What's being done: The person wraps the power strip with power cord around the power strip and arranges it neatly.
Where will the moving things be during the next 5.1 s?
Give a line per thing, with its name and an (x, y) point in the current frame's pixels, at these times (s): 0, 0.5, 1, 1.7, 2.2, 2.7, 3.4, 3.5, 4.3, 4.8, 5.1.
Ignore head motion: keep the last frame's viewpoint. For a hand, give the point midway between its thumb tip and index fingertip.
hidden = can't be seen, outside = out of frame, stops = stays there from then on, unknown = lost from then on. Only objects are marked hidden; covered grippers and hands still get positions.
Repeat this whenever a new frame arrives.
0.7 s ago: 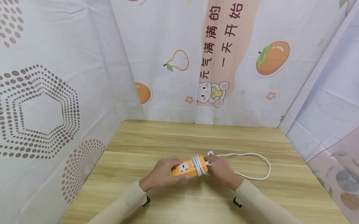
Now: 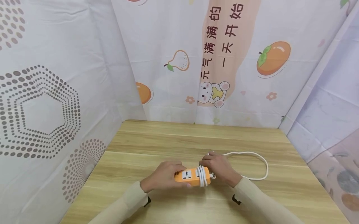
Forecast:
orange power strip with white cord: (192, 176) (193, 180) (193, 179) (191, 177) (189, 175) (189, 173) (188, 171) (189, 171) (188, 171) (187, 168) (187, 166)
left hand: (188, 183) (187, 187) (187, 187) (186, 184) (185, 182) (185, 179) (184, 177) (184, 177) (184, 177) (183, 174) (182, 172)

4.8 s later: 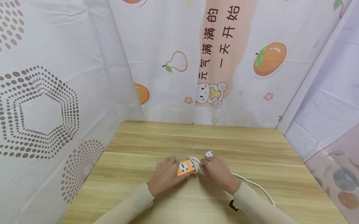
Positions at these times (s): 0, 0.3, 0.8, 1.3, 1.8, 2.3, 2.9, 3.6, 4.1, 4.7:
orange power strip with white cord: (186, 167) (185, 166) (183, 161) (183, 160) (183, 159) (184, 160) (188, 163) (188, 163) (187, 163) (189, 168)
right hand: (202, 168) (199, 166) (199, 169) (197, 172) (198, 173) (198, 174) (198, 175) (196, 174) (196, 173) (201, 173)

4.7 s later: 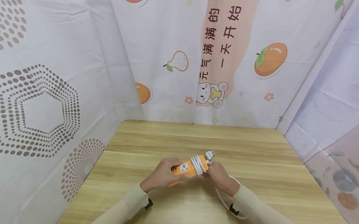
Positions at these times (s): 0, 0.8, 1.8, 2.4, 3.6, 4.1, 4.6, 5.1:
orange power strip with white cord: (189, 168) (190, 173) (194, 189) (192, 186) (189, 178) (189, 177) (187, 169) (185, 163)
left hand: (187, 176) (188, 181) (187, 196) (186, 193) (186, 183) (186, 181) (183, 174) (181, 170)
right hand: (201, 173) (202, 173) (196, 178) (196, 177) (198, 171) (198, 169) stops

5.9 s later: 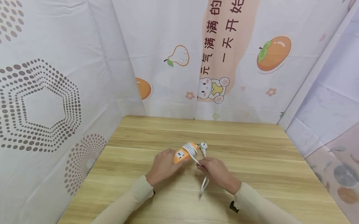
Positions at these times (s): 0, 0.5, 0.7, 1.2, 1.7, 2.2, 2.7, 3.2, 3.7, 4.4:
orange power strip with white cord: (183, 154) (184, 154) (185, 155) (186, 156) (189, 159) (191, 163) (192, 162) (194, 169) (195, 175) (194, 180)
left hand: (180, 162) (182, 160) (183, 161) (185, 164) (186, 167) (189, 171) (190, 169) (191, 176) (191, 182) (188, 187)

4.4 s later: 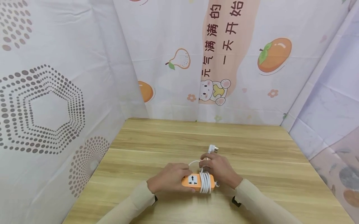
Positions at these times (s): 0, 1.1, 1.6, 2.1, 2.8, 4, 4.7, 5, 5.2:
orange power strip with white cord: (196, 182) (194, 178) (189, 171) (188, 169) (183, 159) (189, 164) (186, 158) stops
left hand: (190, 188) (187, 184) (183, 177) (183, 174) (178, 166) (185, 167) (182, 166) stops
right hand: (200, 170) (201, 167) (203, 163) (200, 161) (199, 162) (195, 160) (196, 162) stops

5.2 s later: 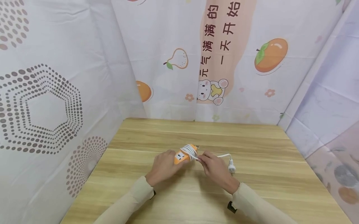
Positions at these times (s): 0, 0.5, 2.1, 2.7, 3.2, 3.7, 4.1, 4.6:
orange power strip with white cord: (183, 155) (183, 155) (195, 164) (198, 171) (200, 178) (201, 186) (199, 185) (198, 182)
left hand: (180, 163) (180, 163) (192, 171) (194, 178) (195, 184) (194, 192) (192, 192) (190, 188)

